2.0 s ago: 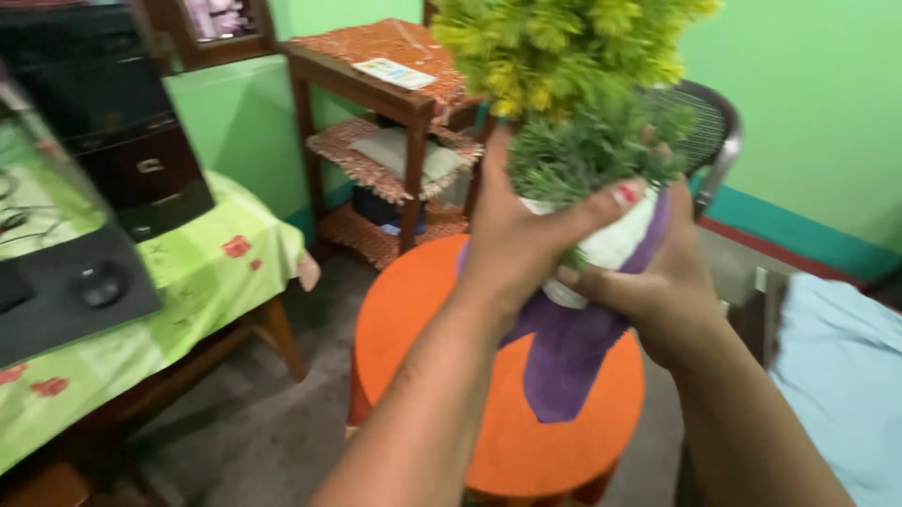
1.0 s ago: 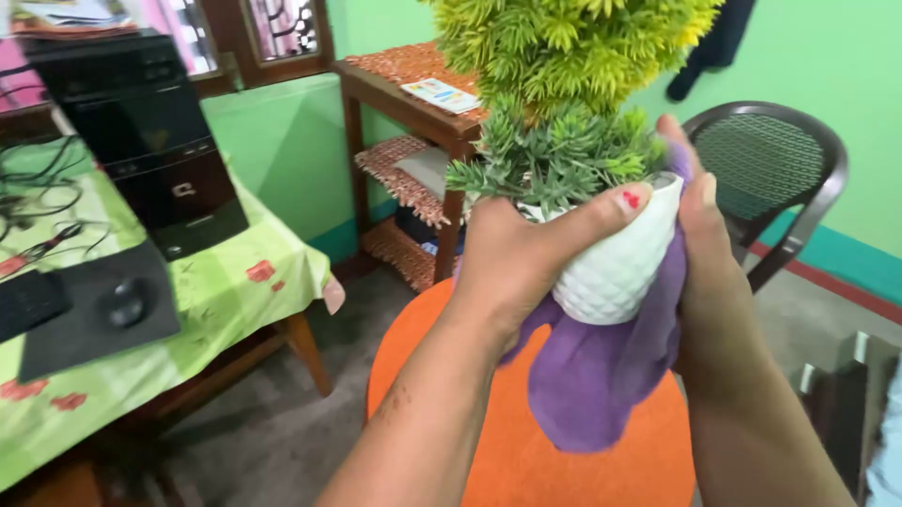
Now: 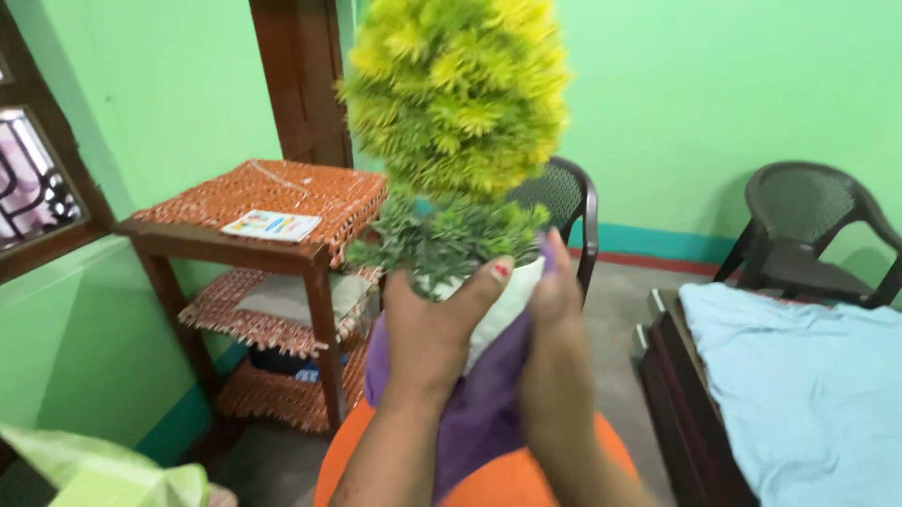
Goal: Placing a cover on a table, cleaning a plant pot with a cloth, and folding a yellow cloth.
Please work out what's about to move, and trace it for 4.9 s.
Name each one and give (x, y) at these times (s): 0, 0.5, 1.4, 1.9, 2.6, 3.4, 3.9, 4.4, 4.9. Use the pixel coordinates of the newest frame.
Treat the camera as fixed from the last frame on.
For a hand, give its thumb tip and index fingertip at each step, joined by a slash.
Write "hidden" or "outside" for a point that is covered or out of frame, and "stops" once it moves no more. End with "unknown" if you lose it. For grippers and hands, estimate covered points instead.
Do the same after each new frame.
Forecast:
artificial plant in white pot: (458, 176) (551, 174) outside outside (500, 44) (496, 212) (578, 272) (548, 219) (474, 199)
purple cloth: (479, 394) (651, 305) (654, 284) (678, 125) (575, 274) (575, 424) (582, 449) (574, 418) (543, 351)
left hand: (503, 268)/(483, 231) (592, 250)/(552, 220) (712, 120)/(658, 71) outside (535, 116)/(477, 111) (525, 282)/(476, 257) (529, 355)/(525, 365) (535, 286)/(533, 287) (458, 229)/(478, 226)
right hand: (554, 280)/(534, 243) (668, 229)/(634, 188) (796, 68)/(689, 42) outside (577, 178)/(621, 83) (605, 316)/(587, 258) (605, 398)/(607, 337) (634, 319)/(592, 280) (576, 302)/(569, 242)

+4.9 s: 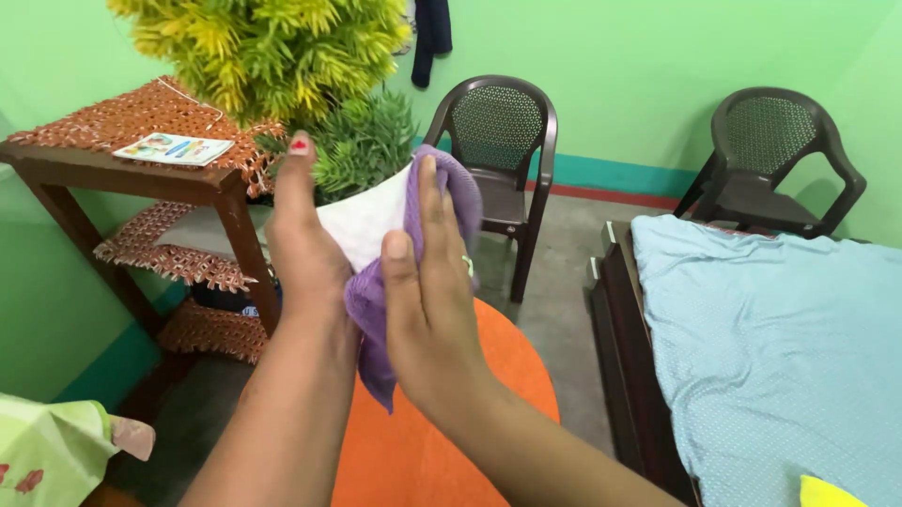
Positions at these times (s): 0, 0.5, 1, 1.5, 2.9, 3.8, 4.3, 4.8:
artificial plant in white pot: (310, 106) (349, 135) (379, 150) (424, 129) (332, 189) (276, 236) (224, 165) (180, 120)
purple cloth: (388, 282) (431, 305) (401, 365) (418, 331) (519, 140) (298, 111) (344, 233) (275, 186)
left hand: (298, 144)/(346, 145) (319, 167)/(370, 147) (317, 168)/(364, 152) (362, 183)/(356, 137) (341, 260)/(333, 240) (323, 265)/(316, 250) (278, 245)/(274, 235) (324, 236)/(309, 210)
right hand: (411, 226)/(433, 162) (472, 173)/(418, 168) (422, 282)/(397, 216) (384, 296)/(428, 198) (452, 166)/(532, 59) (298, 193)/(284, 47) (315, 327)/(296, 303) (257, 285)/(213, 137)

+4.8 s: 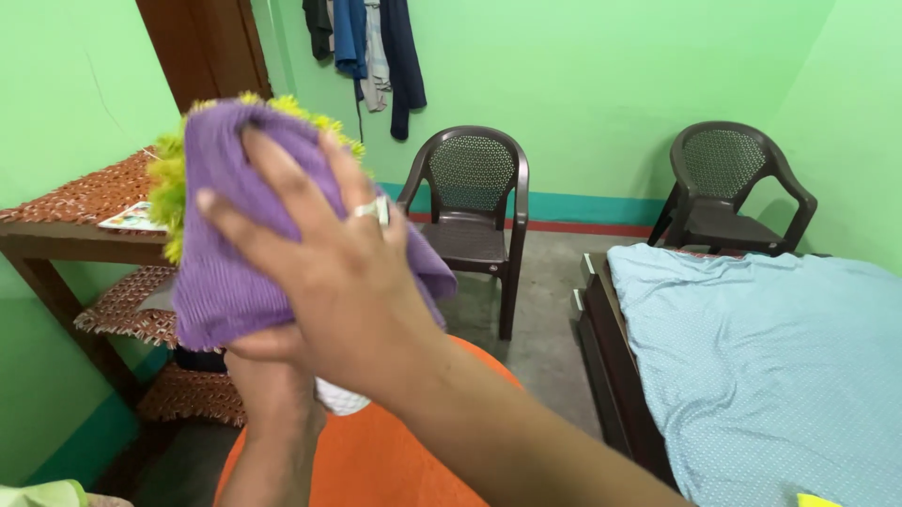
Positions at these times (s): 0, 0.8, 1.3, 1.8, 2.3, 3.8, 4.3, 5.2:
artificial plant in white pot: (172, 190) (256, 229) (243, 204) (314, 196) (293, 179) (252, 238) (200, 160) (237, 251)
purple cloth: (261, 246) (332, 185) (429, 348) (363, 405) (415, 322) (387, 297) (292, 239) (359, 354)
left hand: (309, 286)/(294, 263) (307, 290)/(299, 273) (268, 281)/(267, 250) (323, 262)/(307, 220) (379, 234)/(308, 201) (278, 278)/(281, 271) (262, 293)/(278, 262) (264, 299)/(268, 279)
right hand: (246, 338)/(205, 209) (334, 217)/(321, 124) (412, 281)/(401, 269) (373, 342)/(357, 279) (338, 322)/(385, 256) (372, 289)/(365, 226) (275, 357)/(232, 310) (340, 318)/(350, 235)

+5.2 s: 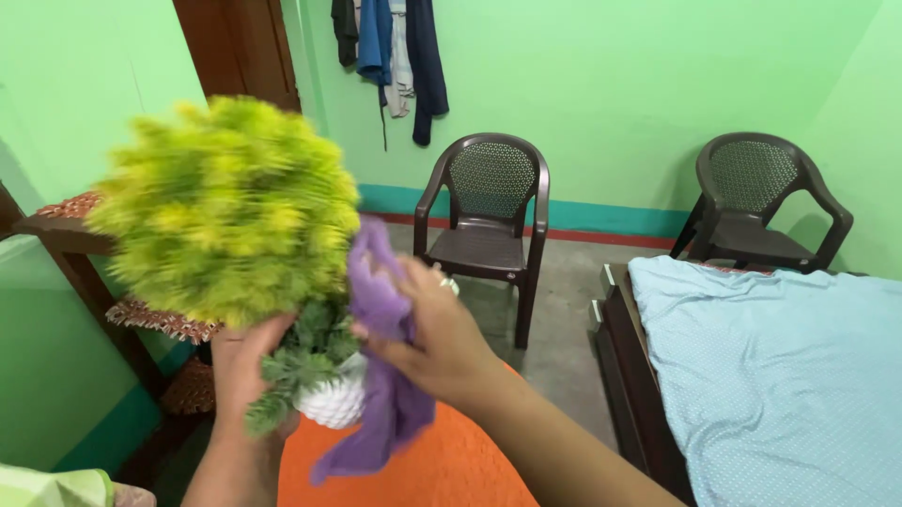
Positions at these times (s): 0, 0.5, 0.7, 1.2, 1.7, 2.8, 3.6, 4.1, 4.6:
artificial plant in white pot: (268, 261) (261, 227) (307, 213) (288, 214) (262, 245) (258, 269) (251, 272) (268, 278) (236, 238)
purple cloth: (383, 366) (391, 431) (364, 438) (384, 340) (422, 381) (343, 230) (394, 355) (376, 267) (407, 308)
left hand: (292, 308)/(296, 288) (282, 270)/(325, 252) (302, 266)/(301, 276) (361, 286)/(244, 273) (279, 308)/(226, 271) (276, 325)/(239, 288) (272, 328)/(232, 309) (278, 349)/(292, 316) (251, 320)/(248, 272)
right hand: (366, 330)/(377, 248) (343, 418)/(329, 311) (346, 391)/(346, 305) (343, 369)/(416, 283) (436, 309)/(426, 277) (358, 263)/(306, 214) (375, 317)/(329, 314) (377, 233)/(337, 153) (406, 302)/(382, 246)

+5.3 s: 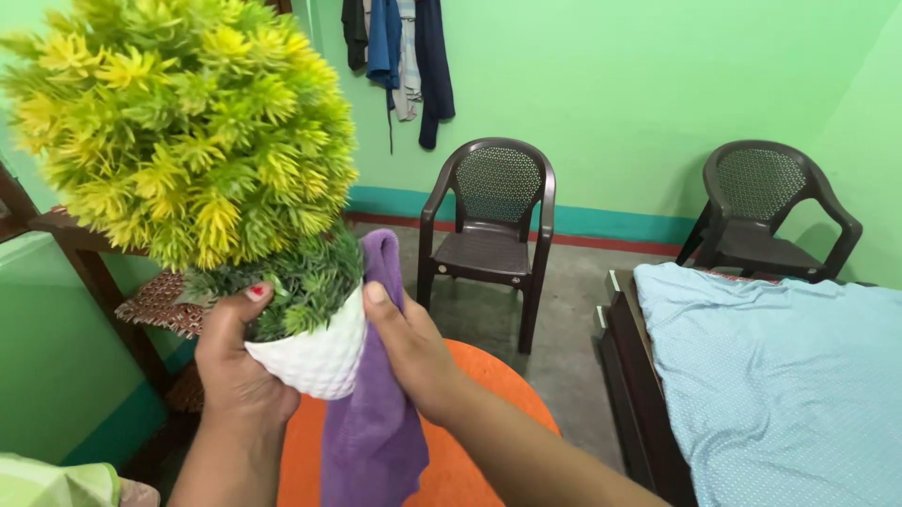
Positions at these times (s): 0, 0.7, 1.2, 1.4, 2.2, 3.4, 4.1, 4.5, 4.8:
artificial plant in white pot: (233, 197) (365, 171) (286, 172) (286, 179) (266, 174) (269, 196) (379, 292) (410, 367) (406, 412)
purple cloth: (374, 394) (386, 388) (389, 383) (397, 397) (404, 387) (435, 399) (479, 449) (481, 484) (455, 481)
left hand: (254, 292)/(275, 259) (290, 264)/(285, 241) (376, 287)/(315, 229) (373, 301)/(344, 252) (358, 294)/(290, 243) (344, 313)/(286, 240) (418, 388)/(374, 331) (429, 451)/(414, 404) (425, 470)/(411, 428)
right hand: (368, 293)/(347, 292) (345, 336)/(381, 268) (351, 347)/(406, 242) (394, 341)/(375, 278) (376, 314)/(379, 310) (411, 305)/(392, 325) (425, 400)/(450, 318) (436, 450)/(439, 421) (426, 436)/(427, 447)

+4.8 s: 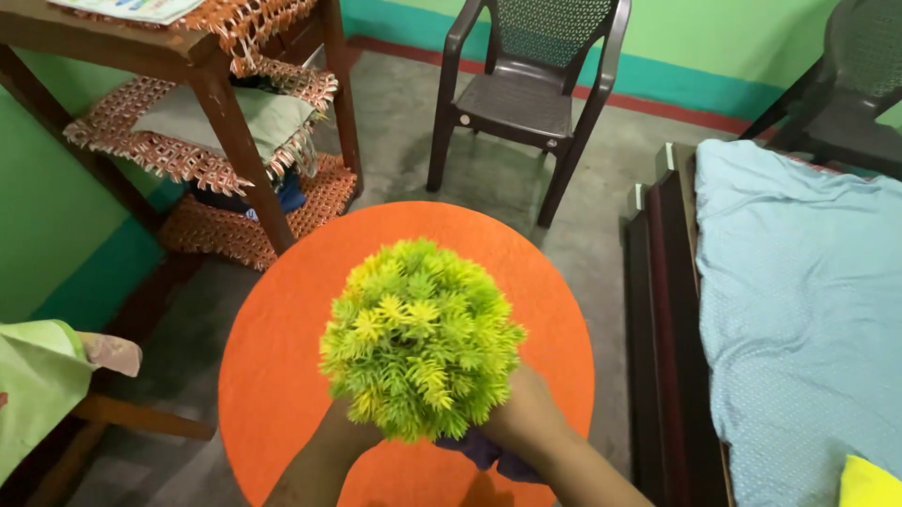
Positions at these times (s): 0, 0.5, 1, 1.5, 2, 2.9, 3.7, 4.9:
artificial plant in white pot: (420, 342) (410, 314) (411, 313) (407, 302) (409, 307) (416, 319) (416, 319) hidden
purple cloth: (486, 453) (452, 380) (458, 370) (446, 367) (453, 387) outside outside outside
left hand: (439, 415)/(424, 357) (408, 375)/(402, 346) (405, 361)/(405, 342) (381, 320)/(391, 310) (410, 349)/(393, 316) (431, 454)/(441, 411) outside outside
right hand: (448, 385)/(448, 397) (419, 335)/(427, 323) (418, 326)/(424, 319) (417, 324)/(421, 308) (430, 349)/(444, 323) (459, 422)/(463, 419) outside outside

